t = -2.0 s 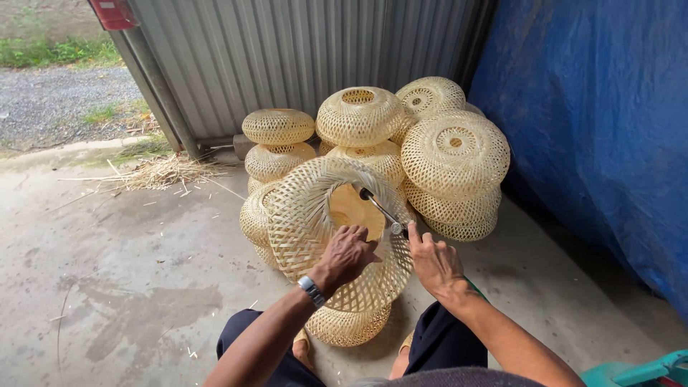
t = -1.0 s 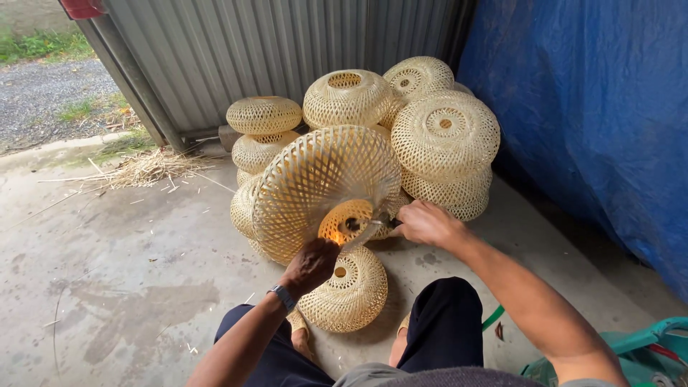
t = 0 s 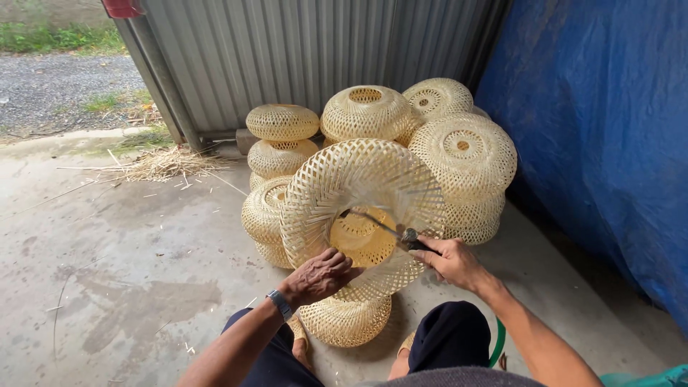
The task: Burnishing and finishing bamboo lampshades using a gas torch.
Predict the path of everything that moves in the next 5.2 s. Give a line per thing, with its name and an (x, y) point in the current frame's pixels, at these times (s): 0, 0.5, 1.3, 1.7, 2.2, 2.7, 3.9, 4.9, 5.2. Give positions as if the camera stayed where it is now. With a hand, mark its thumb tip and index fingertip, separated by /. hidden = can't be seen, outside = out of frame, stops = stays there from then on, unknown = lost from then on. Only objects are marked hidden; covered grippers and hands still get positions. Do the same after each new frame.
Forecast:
woven bamboo lampshade: (362, 219) (335, 225) (346, 230) (307, 204) (310, 230) (303, 227) (300, 224) (294, 220) (292, 202)
gas torch with green hose: (389, 230) (389, 242) (386, 239) (430, 250) (432, 267) (415, 271) (421, 261) (408, 263) (409, 263)
left hand: (345, 281)/(363, 265) (361, 269)/(362, 257) (355, 291)/(362, 268) (340, 256)/(332, 228) (280, 200)/(295, 193) (275, 211)/(285, 209) (270, 213)/(286, 206) (268, 217)/(286, 204) (263, 215)/(273, 203)
right hand: (416, 262)/(408, 250) (408, 258)/(417, 243) (417, 272)/(414, 258) (461, 290)/(463, 277) (449, 311)/(450, 290) (438, 306)/(444, 290) (443, 304)/(447, 286) (441, 292)/(443, 280) (440, 295)/(441, 284)

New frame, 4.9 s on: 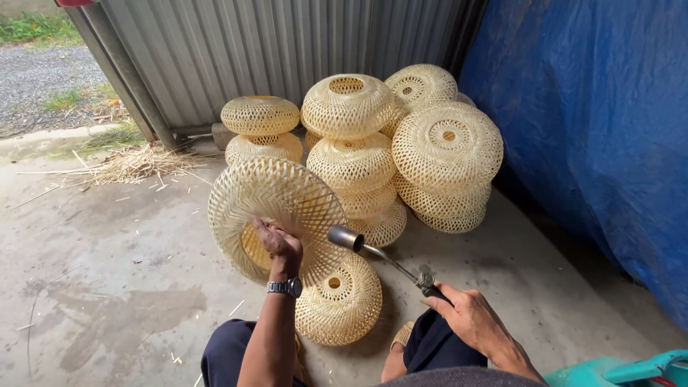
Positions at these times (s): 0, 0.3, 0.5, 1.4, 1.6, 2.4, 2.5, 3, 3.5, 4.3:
woven bamboo lampshade: (277, 221) (275, 203) (264, 186) (257, 204) (255, 200) (267, 218) (266, 207) (271, 223) (268, 220) (267, 217)
gas torch with green hose: (398, 267) (399, 266) (399, 264) (389, 270) (393, 255) (399, 257) (393, 267) (401, 256) (397, 251) (392, 258)
left hand: (249, 219)/(269, 205) (243, 218)/(255, 204) (238, 215)/(249, 199) (228, 208)/(239, 193) (241, 209)/(245, 197) (240, 215)/(251, 200) (239, 215)/(247, 200) (240, 212)/(252, 209) (246, 217)/(260, 214) (256, 227)/(268, 213)

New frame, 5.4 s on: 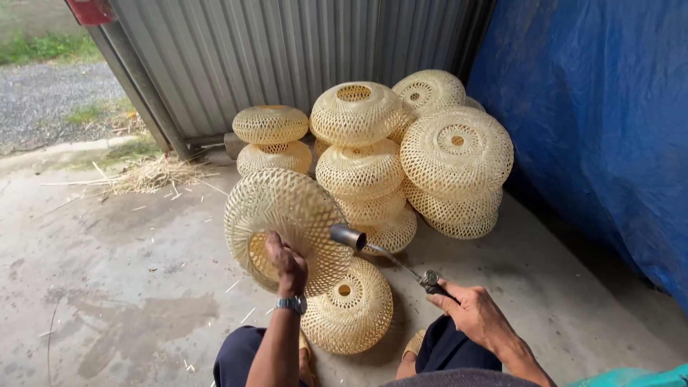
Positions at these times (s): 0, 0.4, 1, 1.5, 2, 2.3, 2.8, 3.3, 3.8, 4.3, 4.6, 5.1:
woven bamboo lampshade: (288, 231) (274, 219) (269, 236) (271, 205) (264, 212) (271, 209) (274, 206) (285, 206) (303, 212) (294, 234) (269, 248) (248, 230)
gas torch with green hose: (400, 263) (407, 247) (404, 249) (417, 236) (404, 243) (404, 226) (410, 203) (433, 179) (391, 165) (464, 166) (448, 171) (442, 202)
left hand: (267, 229)/(275, 232) (261, 229)/(269, 229) (271, 233)/(264, 224) (237, 226)/(254, 215) (242, 222)/(261, 216) (263, 224)/(273, 229) (281, 228)/(277, 243) (311, 250)/(294, 249) (332, 267)/(314, 262) (252, 250)/(251, 220) (253, 247)/(253, 222) (262, 262)/(267, 241)
right hand: (435, 293)/(432, 282) (435, 290)/(438, 272) (434, 277)/(433, 262) (450, 280)/(448, 263) (444, 275)/(443, 255) (446, 262)/(443, 246) (463, 231)/(460, 209) (490, 197)/(487, 179) (446, 179)/(439, 163) (521, 186)/(522, 198) (502, 188)/(500, 195) (488, 216)/(489, 225)

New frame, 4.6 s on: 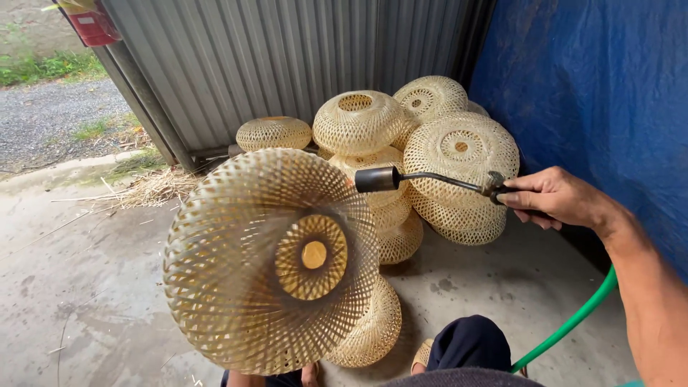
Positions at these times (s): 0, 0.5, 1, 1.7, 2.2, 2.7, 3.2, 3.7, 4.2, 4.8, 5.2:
woven bamboo lampshade: (271, 260) (250, 242) (254, 236) (254, 240) (270, 249) (280, 250) (287, 263) (285, 253) (278, 248) (245, 246) (236, 243)
gas torch with green hose: (447, 180) (442, 210) (422, 215) (414, 196) (407, 176) (390, 193) (391, 181) (375, 201) (363, 211) (380, 241) (380, 234)
left hand: (255, 259)/(256, 234) (265, 274)/(269, 253) (260, 287)/(269, 269) (241, 292)/(258, 276) (226, 292)/(249, 279) (235, 260)/(260, 251) (233, 265)/(253, 248) (236, 262)/(250, 242) (231, 260)/(245, 241) (198, 271)/(210, 244) (195, 273)/(208, 246)
right hand: (501, 195)/(500, 202) (488, 223)/(490, 232) (467, 237)/(463, 229) (450, 215)/(449, 219) (443, 193)/(440, 202) (434, 203)/(435, 210) (441, 191)/(442, 202) (424, 220)/(421, 219) (414, 236)/(405, 226) (428, 259)/(421, 248) (430, 252)/(425, 240)

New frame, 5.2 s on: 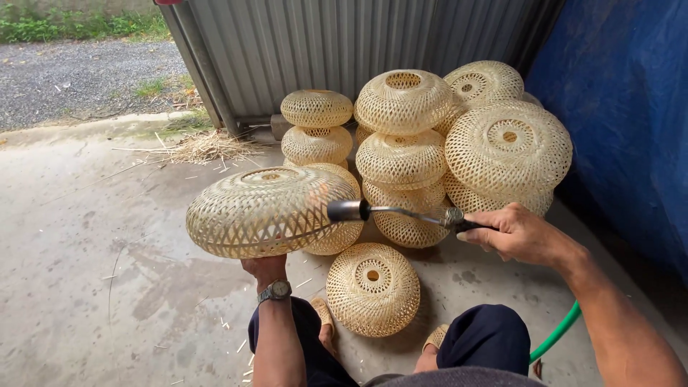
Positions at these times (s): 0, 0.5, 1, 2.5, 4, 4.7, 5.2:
woven bamboo lampshade: (272, 212) (259, 219) (265, 210) (280, 222) (151, 284) (174, 265) (129, 259)
gas torch with green hose: (415, 214) (434, 184) (460, 188) (434, 185) (345, 148) (282, 164) (323, 220)
left hand: (233, 235)/(246, 212) (252, 225)/(268, 205) (264, 236)/(283, 220) (249, 245)/(272, 238) (161, 366)/(164, 334) (126, 374)/(139, 339) (112, 307)/(127, 280)
right hand: (465, 235)/(461, 224) (476, 208)/(477, 217) (504, 213)/(502, 225) (472, 198)/(478, 213) (388, 149)/(396, 166) (336, 163)/(328, 163) (371, 214)/(365, 219)

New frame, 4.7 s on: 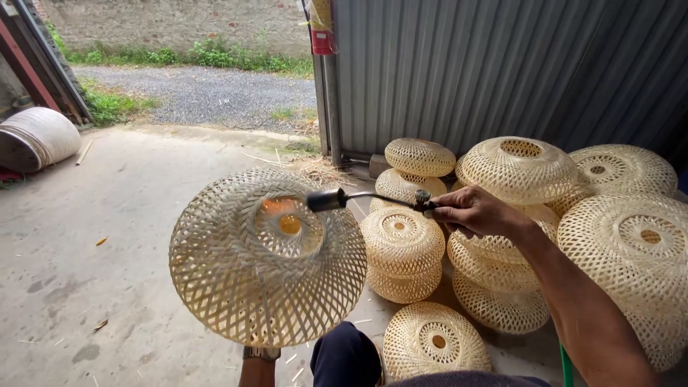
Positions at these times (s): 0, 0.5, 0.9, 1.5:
woven bamboo lampshade: (268, 257) (238, 241) (255, 253) (224, 292)
gas torch with green hose: (387, 198) (408, 260) (373, 213) (347, 249)
left hand: (208, 335)/(224, 310) (216, 275)/(230, 257) (202, 279)/(217, 260) (168, 300)/(191, 287)
right hand: (439, 210)/(429, 208) (459, 268)/(450, 271) (419, 234)/(410, 236) (384, 260)/(378, 256)

